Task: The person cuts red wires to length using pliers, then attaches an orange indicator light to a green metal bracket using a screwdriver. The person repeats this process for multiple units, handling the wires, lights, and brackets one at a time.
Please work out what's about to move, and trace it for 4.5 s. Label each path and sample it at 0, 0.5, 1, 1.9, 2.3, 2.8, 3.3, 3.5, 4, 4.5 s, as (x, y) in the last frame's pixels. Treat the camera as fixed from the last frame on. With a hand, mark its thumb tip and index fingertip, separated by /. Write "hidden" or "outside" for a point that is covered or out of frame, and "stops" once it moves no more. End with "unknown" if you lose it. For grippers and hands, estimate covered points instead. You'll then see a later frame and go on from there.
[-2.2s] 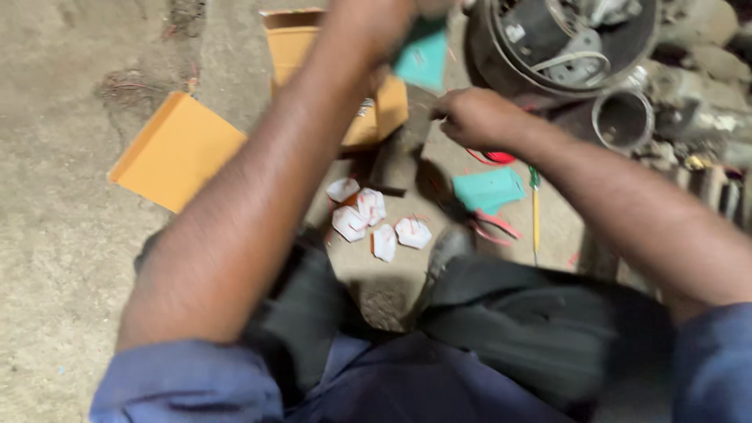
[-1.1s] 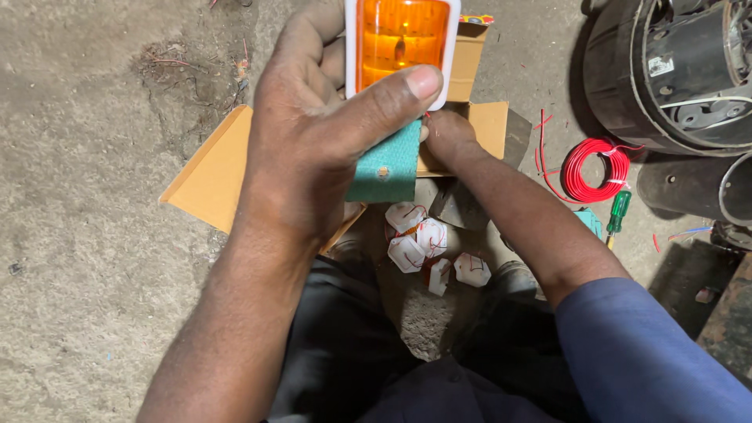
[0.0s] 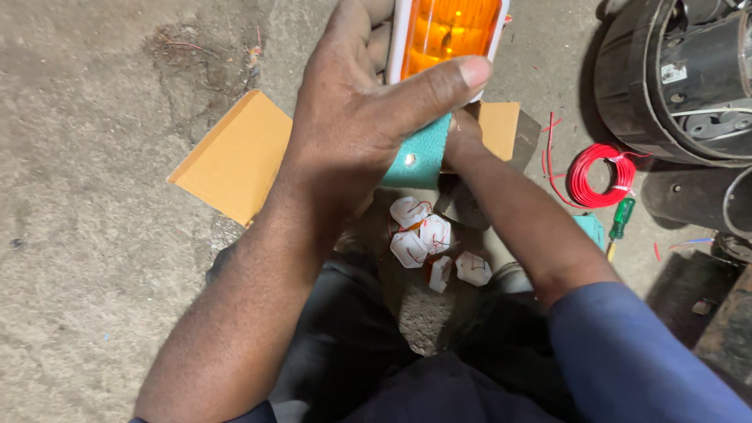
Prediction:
orange indicator light with green bracket: (441, 53) (434, 59) (439, 74) (492, 109) (472, 168) (424, 194) (430, 190) stops
pliers with pink handles: (557, 271) (557, 271) (557, 271) (557, 271) (557, 271) (557, 271) (557, 271) (557, 271) (544, 261) (532, 253)
open cardboard box of screws: (484, 132) (484, 132) (484, 132) (436, 74) (410, 100) stops
left hand: (472, 69)/outside (460, 80)/(426, 2) (462, 89)/(431, 18) (512, 134)/(491, 63) (484, 178)/(479, 154) (429, 201)/(425, 176) (435, 195)/(426, 190) (437, 196)/(437, 184) (438, 197)/(437, 180) (435, 193)/(414, 179)
right hand: (410, 121)/(412, 114) (397, 109)/(398, 105) (377, 113)/(376, 95) (415, 162)/(409, 146) (485, 172)/(484, 170) (484, 179)/(493, 170) (471, 183)/(473, 172) (462, 183)/(466, 171) (487, 194)/(488, 186) (523, 254)/(534, 241)

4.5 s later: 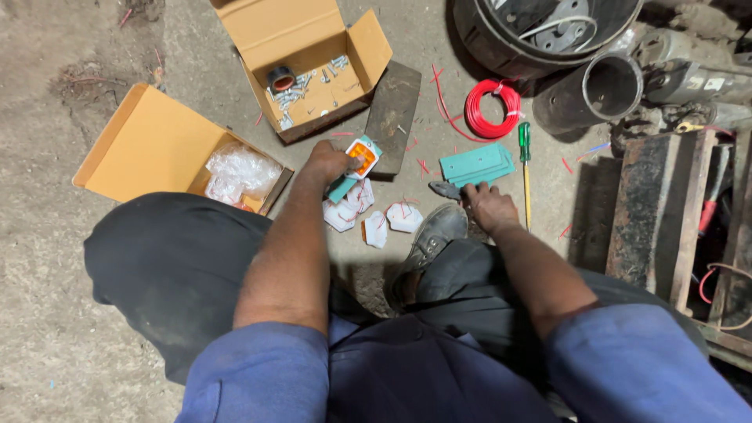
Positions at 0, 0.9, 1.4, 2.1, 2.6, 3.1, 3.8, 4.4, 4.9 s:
orange indicator light with green bracket: (358, 161) (364, 157) (362, 160) (364, 159) (364, 160) (363, 157) (341, 130) (387, 128) (377, 142)
pliers with pink handles: (463, 195) (461, 193) (391, 148) (404, 147) (401, 141) (414, 139) (436, 170) (433, 184) (433, 184)
left hand: (360, 163)/(341, 158) (365, 158)/(349, 151) (364, 161)/(351, 154) (365, 156)/(347, 152) (364, 157)/(346, 150) (364, 158)/(354, 148) (355, 120)/(328, 111) (372, 117)/(377, 125) (373, 137)/(373, 146)
right hand: (464, 206)/(470, 191) (465, 197)/(482, 185) (402, 171)/(410, 163) (415, 151)/(421, 158) (418, 152)/(415, 160) (423, 160)/(426, 160) (413, 165)/(420, 152) (401, 157)/(396, 114) (368, 159)/(362, 173)

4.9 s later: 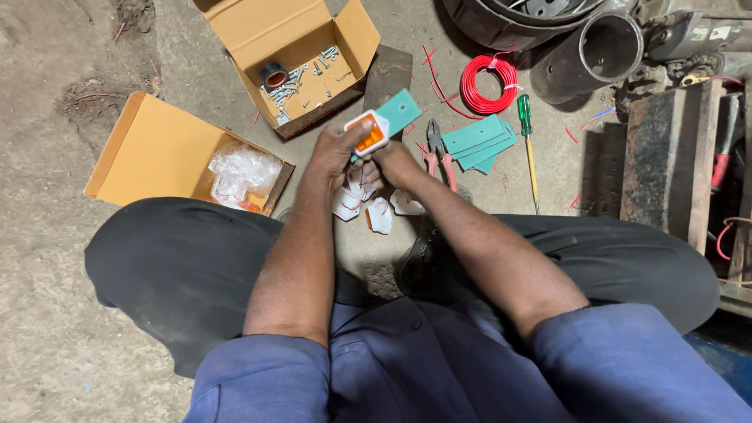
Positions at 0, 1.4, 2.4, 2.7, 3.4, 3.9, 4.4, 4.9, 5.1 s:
orange indicator light with green bracket: (374, 129) (361, 145) (361, 144) stops
pliers with pink handles: (439, 155) (439, 155) (439, 155) (439, 155) (439, 155) (439, 155) (434, 156) (421, 119) (390, 145)
left hand: (369, 124)/(370, 133) (368, 144)/(360, 139) (369, 142)/(359, 138) (369, 142)/(360, 140) (372, 142)/(361, 142) (370, 141)/(361, 141) (367, 140)/(344, 142) (365, 138)/(341, 139) (366, 137)/(352, 137)
right hand: (367, 148)/(362, 162) (380, 131)/(375, 120) (377, 153)/(370, 127) (382, 121)/(379, 120) (375, 126)/(378, 123) (372, 132)/(373, 123) (424, 178)/(457, 155) (418, 142)/(417, 131) (392, 151)/(392, 151)

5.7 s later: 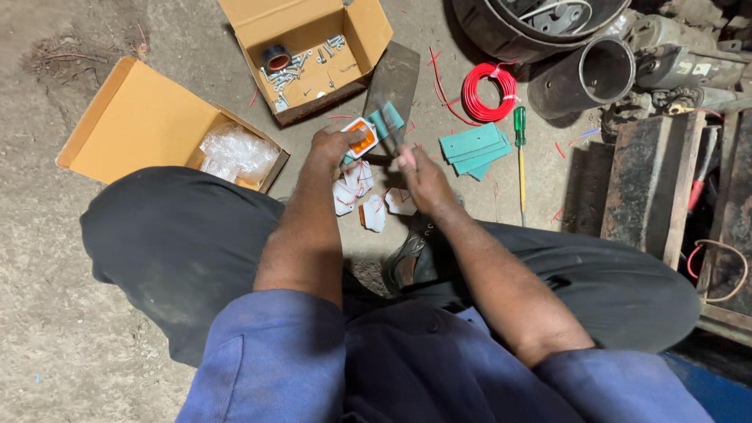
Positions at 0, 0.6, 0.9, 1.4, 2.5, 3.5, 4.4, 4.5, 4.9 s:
orange indicator light with green bracket: (364, 134) (365, 135) (365, 134) (362, 134) (362, 134) (361, 136) (390, 88) (399, 88) (412, 93)
pliers with pink handles: (402, 148) (392, 144) (394, 147) (399, 143) (404, 140) (419, 171) stops
screwdriver with green handle and yellow shaft: (522, 162) (522, 162) (522, 162) (522, 162) (522, 162) (510, 163) (441, 120) (423, 128) (418, 109)
left hand: (363, 133)/(336, 132) (365, 129)/(349, 135) (364, 131)/(349, 135) (364, 130)/(348, 133) (362, 129)/(350, 132) (361, 133)/(342, 134) (386, 89)/(384, 86) (393, 92)/(393, 88) (375, 76)/(373, 60)
right hand: (401, 157)/(405, 152) (393, 143)/(397, 141) (390, 144)/(396, 144) (401, 140)/(392, 154) (402, 142)/(409, 143) (494, 180)/(521, 172) (438, 84)/(421, 85) (422, 91)/(403, 95) (394, 108)/(396, 94)

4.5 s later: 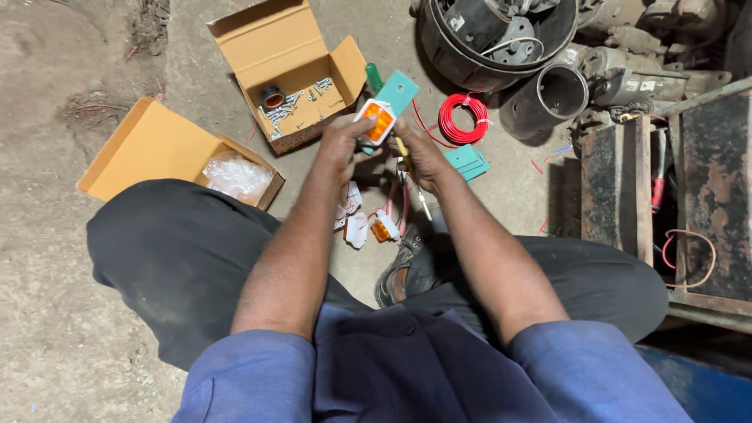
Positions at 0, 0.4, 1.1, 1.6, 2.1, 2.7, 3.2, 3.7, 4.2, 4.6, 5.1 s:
orange indicator light with green bracket: (380, 115) (391, 119) (382, 111) (391, 108) (391, 98) (394, 97) (397, 96) (399, 94) (398, 94) (391, 102) (398, 101)
screwdriver with green handle and yellow shaft: (398, 141) (392, 125) (333, 108) (359, 127) (363, 135) (361, 149) (373, 154) (388, 144) (392, 130) (386, 136) (375, 159)
left hand: (374, 118)/(375, 116) (359, 107)/(357, 94) (277, 95)/(268, 89) (292, 199)/(273, 170) (301, 217)/(288, 197) (302, 218)/(306, 211) (318, 222)/(324, 215) (304, 206)/(325, 215) (289, 193)/(288, 190) (300, 210)/(296, 192) (306, 213)/(301, 206)
right hand: (399, 115)/(384, 122) (376, 131)/(379, 121) (367, 140)/(376, 108) (372, 114)/(396, 97) (369, 110)/(394, 94) (369, 107)/(399, 85) (371, 105)/(399, 86) (374, 103)/(400, 82) (374, 102)/(403, 79) (371, 111)/(399, 90) (374, 109)/(400, 91)

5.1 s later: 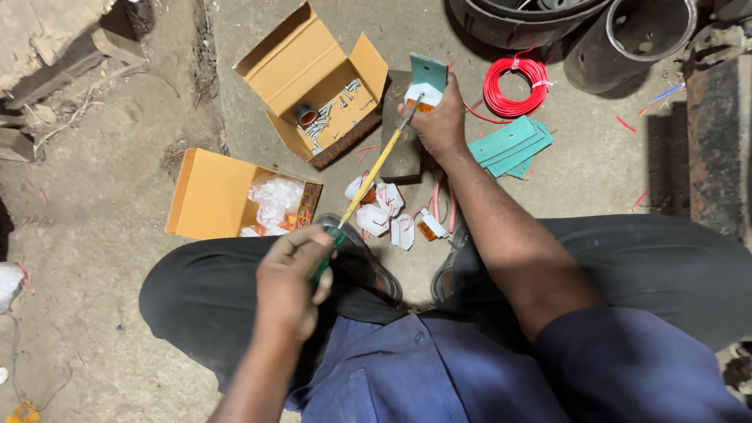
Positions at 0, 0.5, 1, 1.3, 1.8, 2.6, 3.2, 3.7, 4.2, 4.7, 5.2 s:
orange indicator light with green bracket: (424, 92) (427, 88) (429, 85) (438, 82) (428, 106) (409, 183) (414, 172) stops
screwdriver with green handle and yellow shaft: (358, 200) (363, 195) (359, 192) (373, 198) (361, 196) (356, 232) (360, 222) stops
small silver screw: (422, 95) (425, 91) (427, 91) (436, 87) (425, 110) hidden hidden hidden hidden hidden hidden
left hand: (329, 240)/(327, 232) (335, 237)/(322, 219) (342, 242)/(341, 226) (346, 238)/(342, 219) (338, 246)/(339, 228) (343, 265)/(341, 246) (336, 260)/(341, 242) (342, 252)/(342, 236) (339, 247)/(340, 230) (339, 237)/(340, 225) (345, 227)/(349, 235)
right hand: (400, 107)/(425, 80) (403, 104)/(428, 72) (406, 103)/(431, 72) (412, 100)/(440, 67) (409, 128)/(430, 100) (397, 199)/(410, 169) (403, 188)/(415, 157) stops

